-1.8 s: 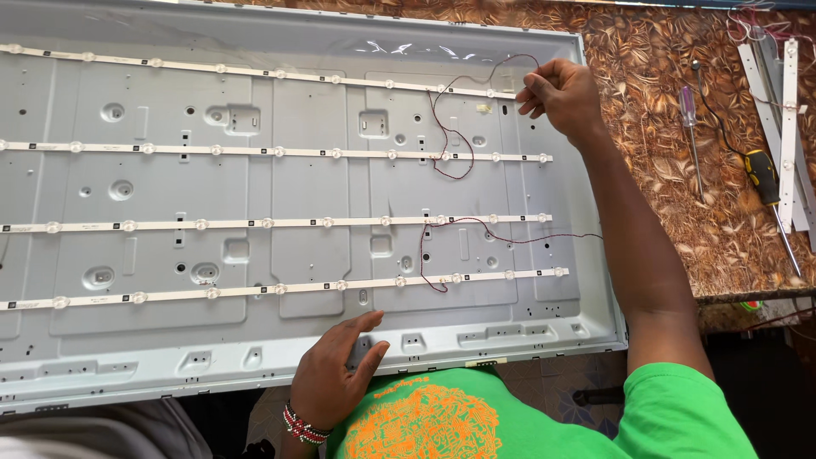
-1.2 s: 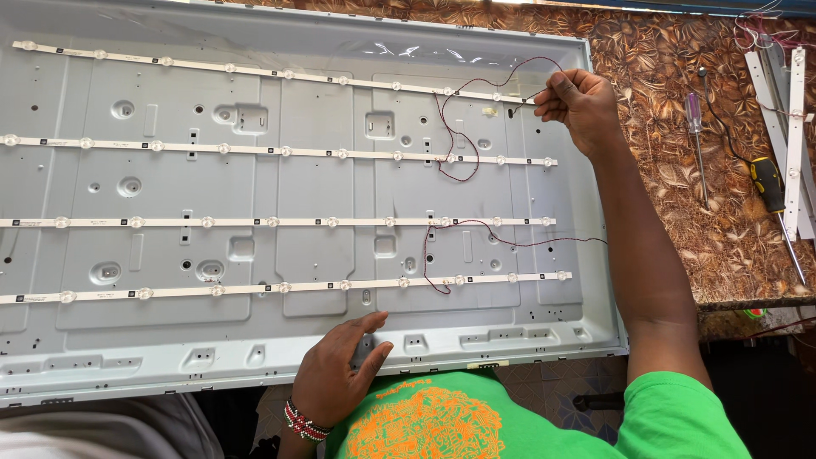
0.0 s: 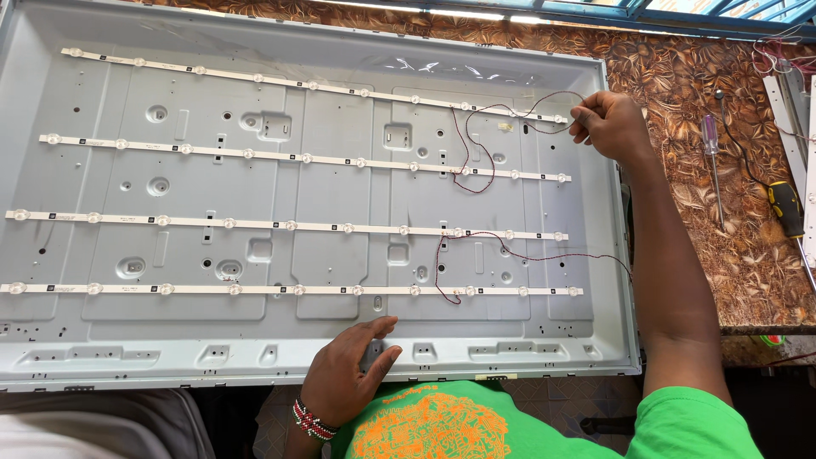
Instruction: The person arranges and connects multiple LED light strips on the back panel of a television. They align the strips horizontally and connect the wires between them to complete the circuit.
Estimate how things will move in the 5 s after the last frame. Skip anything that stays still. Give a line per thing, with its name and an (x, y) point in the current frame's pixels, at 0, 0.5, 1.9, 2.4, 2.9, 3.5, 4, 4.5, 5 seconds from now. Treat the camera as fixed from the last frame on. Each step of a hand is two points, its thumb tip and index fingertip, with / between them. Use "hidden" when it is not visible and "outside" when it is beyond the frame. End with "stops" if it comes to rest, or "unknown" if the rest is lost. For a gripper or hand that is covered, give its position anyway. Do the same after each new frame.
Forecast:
right hand: (573, 111)/(576, 120) (568, 114)/(568, 123) (534, 117)/(531, 119) (545, 120)/(544, 124) (561, 119)/(562, 124) (550, 109)/(553, 109) (530, 118)/(531, 113) (588, 147)/(591, 147) (636, 290)/(627, 275)

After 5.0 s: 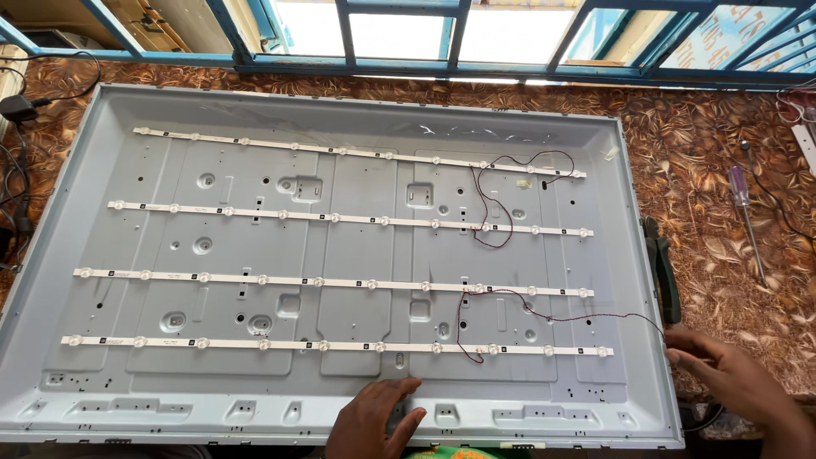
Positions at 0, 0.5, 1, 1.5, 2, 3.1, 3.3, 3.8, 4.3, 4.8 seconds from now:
thin red and black wire: (523, 300) (520, 301) (556, 281) (519, 309) (580, 312) (562, 312) stops
left hand: (420, 412)/(418, 382) (422, 417)/(419, 384) (558, 356)/(547, 280) (515, 308)/(501, 321) (514, 401)/(504, 351) (372, 413)/(378, 396) stops
right hand: (672, 353)/(662, 335) (697, 321)/(690, 315) (561, 323)/(545, 305) (604, 255)/(592, 250) (571, 182)/(571, 176) (558, 181)/(562, 179) (558, 181)/(563, 182) (556, 188)/(560, 187) (553, 188)/(558, 183) (545, 186)/(546, 180)

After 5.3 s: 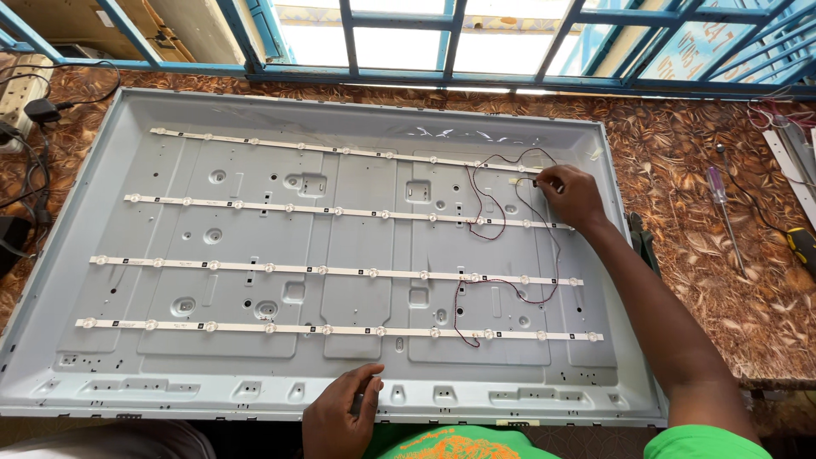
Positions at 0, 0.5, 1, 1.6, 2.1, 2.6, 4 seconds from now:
thin red and black wire: (551, 295) (553, 297) (558, 301) (560, 293) (561, 293) (561, 293) (564, 284)

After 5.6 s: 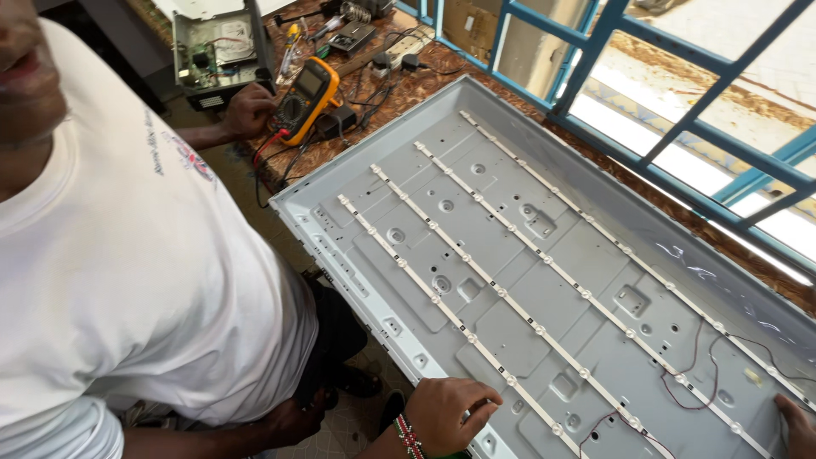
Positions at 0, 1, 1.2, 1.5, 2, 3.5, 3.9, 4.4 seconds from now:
thin red and black wire: (711, 347) (711, 347) (711, 347) (723, 338) (721, 335) (720, 325) (733, 348) (738, 361)
right hand: (771, 378)/(782, 415) outside outside (798, 399)/(798, 397) outside (791, 385)/(794, 382) (797, 400)/(798, 401) (797, 391)/(799, 397)

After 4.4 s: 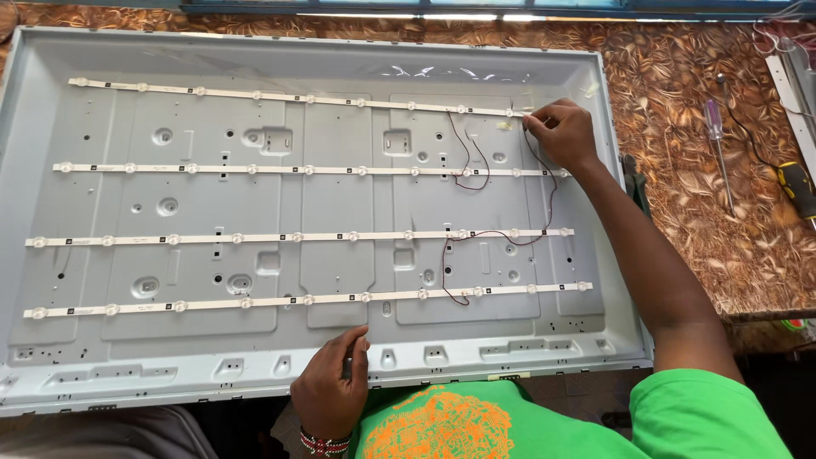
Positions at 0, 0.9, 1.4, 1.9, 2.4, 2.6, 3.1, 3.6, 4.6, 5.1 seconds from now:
thin red and black wire: (474, 140) (493, 148) (501, 151) (495, 156) (494, 150) (492, 129) stops
left hand: (359, 341)/(365, 330) (361, 341)/(365, 330) (362, 341)/(366, 330) (361, 340)/(366, 329) (362, 340)/(366, 329) (361, 338)/(365, 328) (369, 350)/(372, 332) (425, 218)/(424, 200) (381, 170)/(387, 169) (373, 171)/(377, 169)
right hand: (526, 118)/(529, 120) (544, 136)/(535, 106) (553, 124)/(549, 120) (543, 121)/(538, 115) (523, 127)/(527, 123) (529, 126)/(531, 117) (533, 131)/(536, 118) (562, 172)/(565, 167) (564, 160)/(566, 162) (566, 159)/(564, 153)

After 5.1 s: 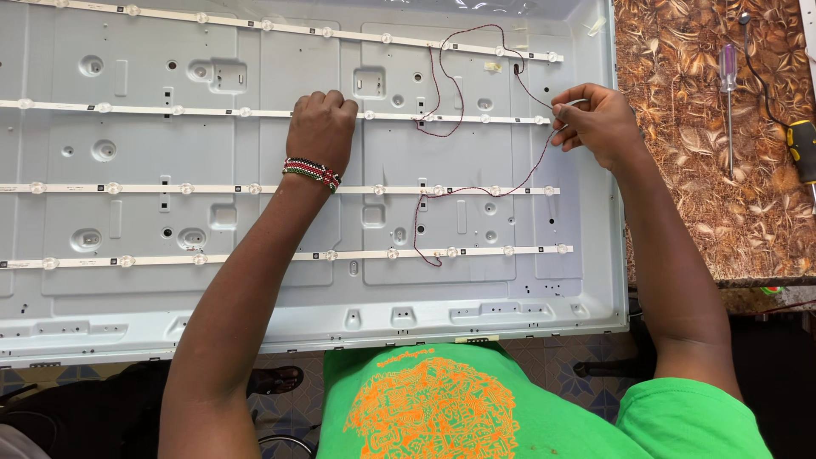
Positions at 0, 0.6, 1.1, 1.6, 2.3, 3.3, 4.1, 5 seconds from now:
white LED strip: (246, 112) (244, 114) (247, 111) (240, 109) (237, 111) (230, 123) (248, 133) (248, 133)
thin red and black wire: (519, 187) (519, 187) (519, 207) (514, 161) (522, 174) (488, 160) (506, 173) (511, 180)
left hand: (340, 118)/(345, 116) (340, 118)/(345, 116) (342, 118)/(345, 114) (335, 117)/(342, 106) (345, 125)/(348, 118) (346, 136)/(345, 124) (360, 186)/(360, 148) (355, 345)/(361, 321)
right hand: (557, 111)/(555, 103) (549, 111)/(541, 107) (542, 152)/(541, 115) (561, 117)/(572, 83) (553, 121)/(550, 103) (512, 73)/(514, 75) (522, 81)/(520, 73) (521, 77)/(520, 76)

